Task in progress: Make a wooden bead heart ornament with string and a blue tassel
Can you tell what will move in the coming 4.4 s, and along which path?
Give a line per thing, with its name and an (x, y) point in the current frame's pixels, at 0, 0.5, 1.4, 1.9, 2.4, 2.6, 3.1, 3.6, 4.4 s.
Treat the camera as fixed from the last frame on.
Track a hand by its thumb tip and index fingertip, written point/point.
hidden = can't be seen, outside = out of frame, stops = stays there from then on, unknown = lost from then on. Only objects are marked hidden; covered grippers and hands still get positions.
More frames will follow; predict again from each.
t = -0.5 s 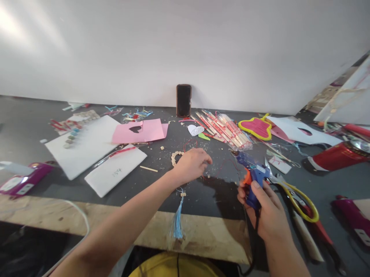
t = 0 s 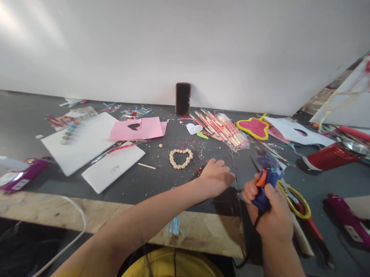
blue hot glue gun: (269, 174) (255, 172) (206, 193) (205, 191) (206, 191) (206, 192) (224, 176) (212, 178) (212, 178)
light blue tassel: (174, 225) (174, 225) (174, 225) (174, 225) (174, 225) (174, 225) (174, 225) (174, 212) (175, 205)
small wooden bead: hidden hidden (168, 180) (168, 180) (167, 180) (168, 180) (164, 181) (157, 185) (169, 196)
left hand: (230, 180)/(227, 183) (191, 161)/(196, 163) (167, 179)/(168, 179) (168, 178)/(168, 178) (168, 178)/(168, 178) (168, 178)/(168, 178) (163, 179)/(165, 181) (154, 183)/(157, 185) (165, 196)/(168, 198)
right hand: (265, 182)/(257, 178) (240, 184)/(244, 175) (205, 213)/(204, 206) (205, 211)/(202, 207) (206, 210)/(202, 207) (205, 211)/(202, 208) (227, 180)/(225, 188) (180, 193)/(187, 192) (179, 196)/(177, 193)

